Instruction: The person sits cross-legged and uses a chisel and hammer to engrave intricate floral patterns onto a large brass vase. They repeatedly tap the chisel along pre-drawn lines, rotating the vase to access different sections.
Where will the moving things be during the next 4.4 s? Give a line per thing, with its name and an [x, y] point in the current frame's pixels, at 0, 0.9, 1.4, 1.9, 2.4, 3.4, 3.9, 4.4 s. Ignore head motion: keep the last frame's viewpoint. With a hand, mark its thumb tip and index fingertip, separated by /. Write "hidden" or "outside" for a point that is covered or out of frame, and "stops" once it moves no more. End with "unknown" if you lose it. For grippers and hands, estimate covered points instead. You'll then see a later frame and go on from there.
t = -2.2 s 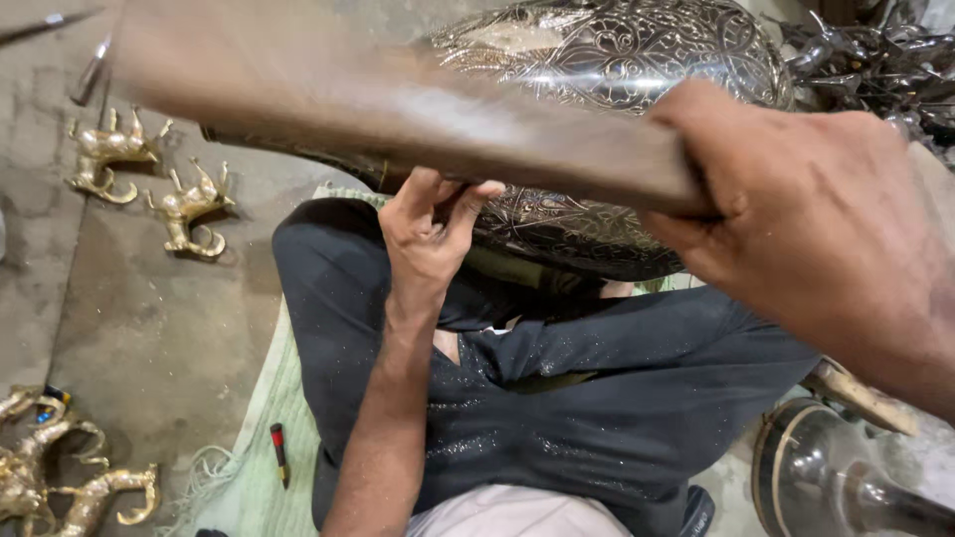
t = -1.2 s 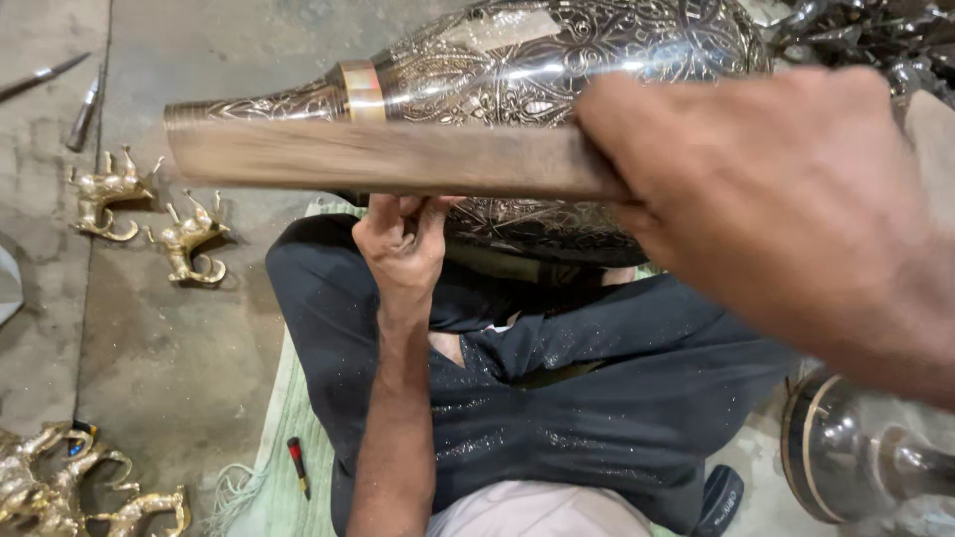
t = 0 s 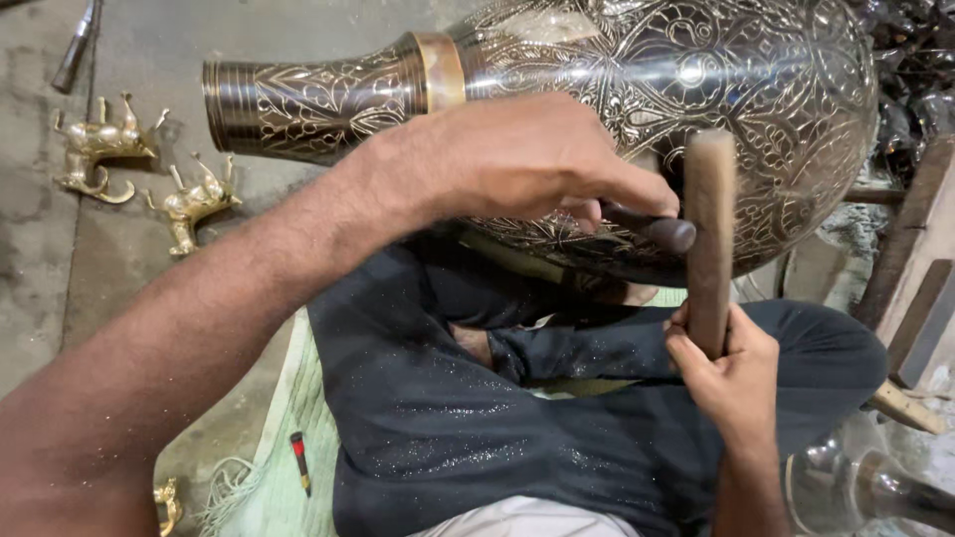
large engraved brass vase: [619, 112] [619, 112] [619, 112] [619, 112] [619, 112] [586, 145] [568, 122] [560, 127]
flat wooden mallet stick: [710, 246] [810, 367] [811, 338] [736, 258] [724, 268] [557, 377] stops
dark-handled engraving chisel: [649, 225] [658, 226] [656, 240] [634, 243] [600, 188] outside [10, 4] outside
left hand: [625, 201]/[689, 211] [628, 193]/[679, 210] [637, 207]/[658, 216] [621, 211]/[649, 219] [568, 200]/[633, 183] outside outside outside
right hand: [672, 326]/[684, 318] [706, 308]/[736, 322] [693, 285]/[720, 295] [690, 287]/[709, 290] [674, 324]/[692, 320] [814, 161]/[774, 172] [802, 146]/[765, 140] [810, 134]/[771, 135]

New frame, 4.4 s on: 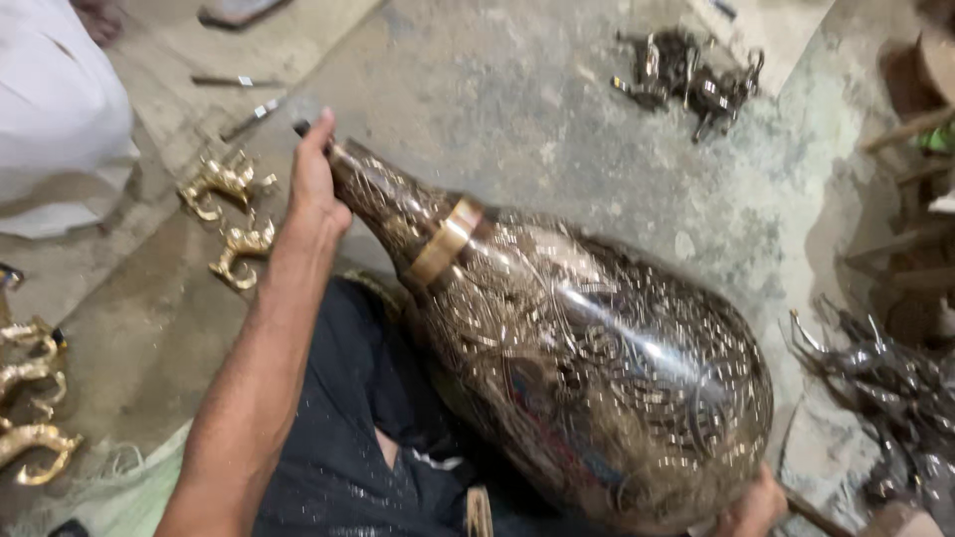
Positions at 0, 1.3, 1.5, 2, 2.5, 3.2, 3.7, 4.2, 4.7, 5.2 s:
flat wooden mallet stick: [479, 513] [479, 513] [479, 513] outside [685, 402] [657, 336] [641, 324] [687, 331] [584, 308] [705, 333]
dark-handled engraving chisel: [310, 134] [328, 183] [395, 219] [504, 273] [520, 309] [522, 307] [519, 311] [520, 308] [512, 307] [512, 304]
left hand: [327, 112]/[343, 125] [334, 195]/[336, 153] [397, 234]/[405, 202] [498, 304]/[512, 251] [507, 330]/[528, 285] [508, 326]/[528, 280] [509, 334]/[527, 288] [506, 329]/[525, 289] [505, 332]/[520, 293] [504, 326]/[524, 283]
right hand: [778, 456]/[747, 440] outside outside outside [741, 533]/[771, 479] [756, 452]/[771, 441] [696, 437]/[709, 412] [693, 419]/[699, 399] [669, 402]/[689, 389] [658, 388]/[681, 375]

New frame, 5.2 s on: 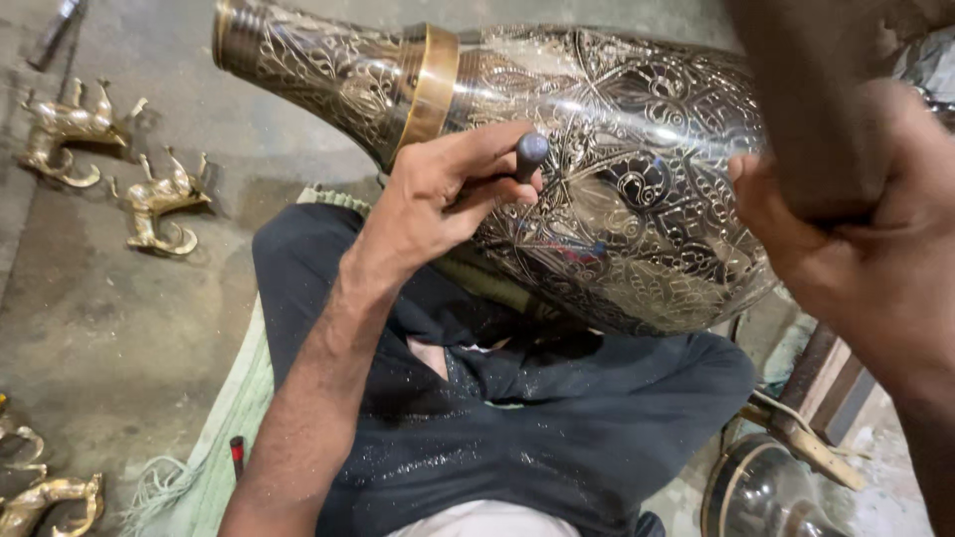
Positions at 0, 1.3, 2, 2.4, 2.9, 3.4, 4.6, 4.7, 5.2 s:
flat wooden mallet stick: [813, 97] [717, 126] [599, 136] [632, 94] [583, 132] [560, 134] [721, 100] [542, 129] [559, 133]
dark-handled engraving chisel: [528, 158] [525, 152] [525, 164] [522, 146] [523, 168] [515, 173] [502, 164] stops
left hand: [524, 188]/[539, 124] [523, 194]/[526, 144] [522, 189]/[536, 135] [526, 189]/[530, 137] [521, 185]/[534, 129] [527, 175]/[531, 136] [518, 194]/[509, 149] stops
right hand: [745, 190]/[773, 164] [762, 185]/[792, 167] [752, 187]/[773, 151] [776, 182]/[796, 140] [757, 181]/[774, 137] [745, 172]/[763, 149] [689, 167]/[741, 130] [690, 179]/[743, 156] [722, 202]/[760, 170]

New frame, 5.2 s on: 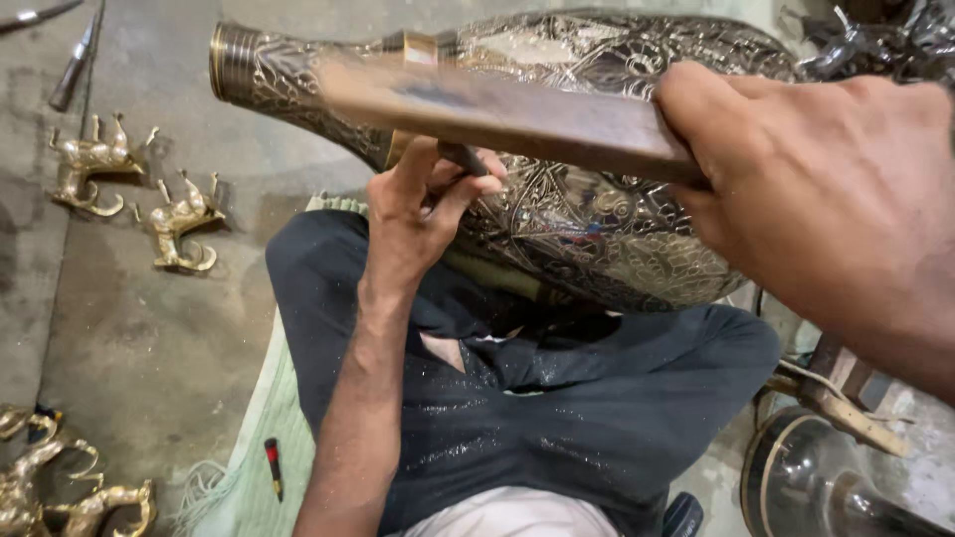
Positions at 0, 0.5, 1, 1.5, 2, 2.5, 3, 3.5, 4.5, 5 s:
flat wooden mallet stick: [515, 116] [464, 84] [658, 68] [395, 72] [788, 168] [664, 256] [710, 257] [722, 296] [739, 230] [793, 120]
dark-handled engraving chisel: [466, 158] [462, 154] [458, 157] [454, 159] [546, 129] [572, 207] [571, 216] [562, 219] [394, 32] [374, 40]
left hand: [488, 176]/[475, 139] [488, 178]/[470, 141] [478, 181]/[468, 145] [489, 179]/[465, 153] [518, 157]/[559, 102] [550, 177]/[602, 187] [554, 180]/[589, 194] [545, 186]/[583, 207] [414, 68]/[398, 34] [409, 78]/[386, 25]
right hand: [685, 170]/[718, 134] [674, 155]/[696, 117] [676, 137]/[695, 89] [648, 137]/[652, 87] [684, 291]/[707, 271] [628, 340]/[648, 324] [639, 314]/[658, 326] [619, 286]/[649, 297] [652, 307]/[683, 296] [773, 221]/[800, 200]

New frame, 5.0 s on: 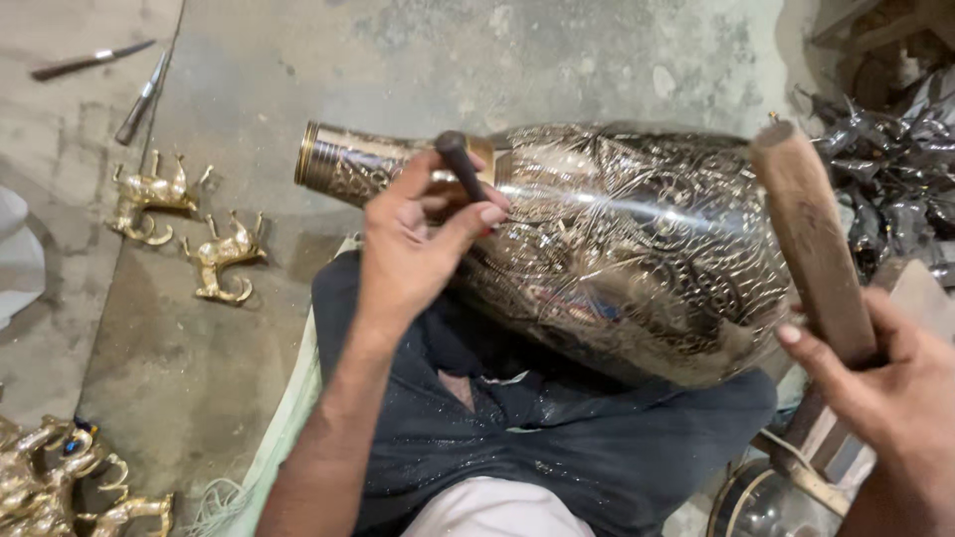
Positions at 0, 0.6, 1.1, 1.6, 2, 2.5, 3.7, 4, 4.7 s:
flat wooden mallet stick: [813, 246] [758, 213] [723, 172] [696, 159] [673, 154] [670, 133] [675, 93] [743, 53] [693, 83]
dark-handled engraving chisel: [466, 173] [587, 170] [588, 173] [584, 190] [583, 189] [574, 181] [576, 179] [568, 169] [563, 169]
left hand: [493, 208]/[478, 160] [593, 205]/[591, 148] [592, 206]/[586, 149] [580, 208]/[580, 168] [576, 208]/[578, 177] [582, 207]/[575, 176] [574, 214]/[578, 188] [568, 197]/[567, 170] [566, 199]/[562, 174]
right hand: [786, 333]/[810, 316] [801, 269]/[824, 237] [844, 192]/[831, 176] [831, 173]/[808, 144] [809, 156]/[793, 123] [798, 144]/[798, 127] [792, 150]/[786, 129] [780, 152]/[769, 119] [766, 131]/[760, 121]

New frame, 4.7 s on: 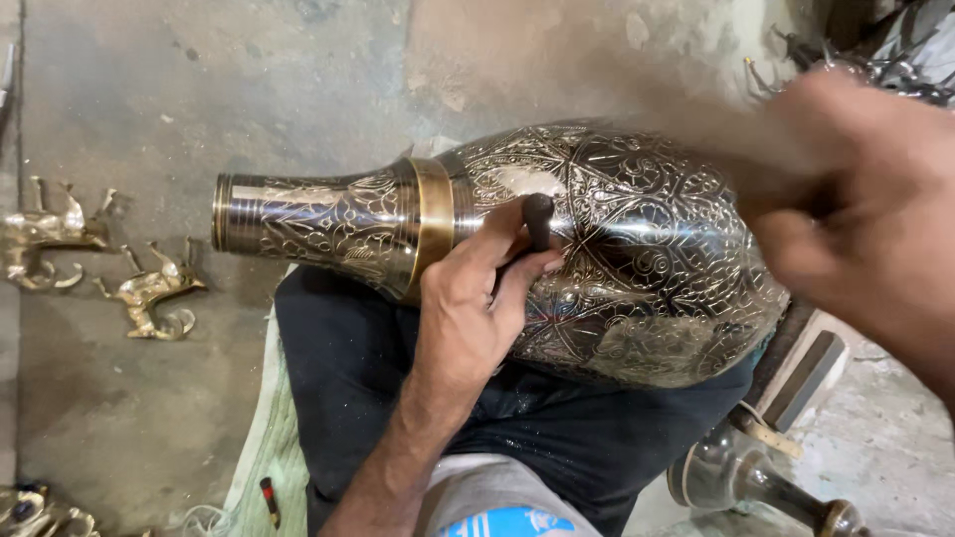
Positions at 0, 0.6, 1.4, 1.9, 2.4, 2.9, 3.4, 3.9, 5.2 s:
flat wooden mallet stick: [686, 127] [625, 114] [599, 165] [543, 200] [539, 203] [548, 195] [531, 205] [553, 207] [532, 94]
dark-handled engraving chisel: [537, 224] [530, 230] [530, 227] [526, 251] [528, 255] [524, 246] [523, 257] [528, 258] [513, 240]
right hand: [765, 194]/[760, 182] [725, 175]/[742, 138] [742, 189]/[739, 172] [732, 199]/[694, 172] [736, 189]/[720, 171] [743, 204]/[752, 170] [737, 189]/[721, 167] [750, 199]/[741, 168] [754, 188]/[753, 148]

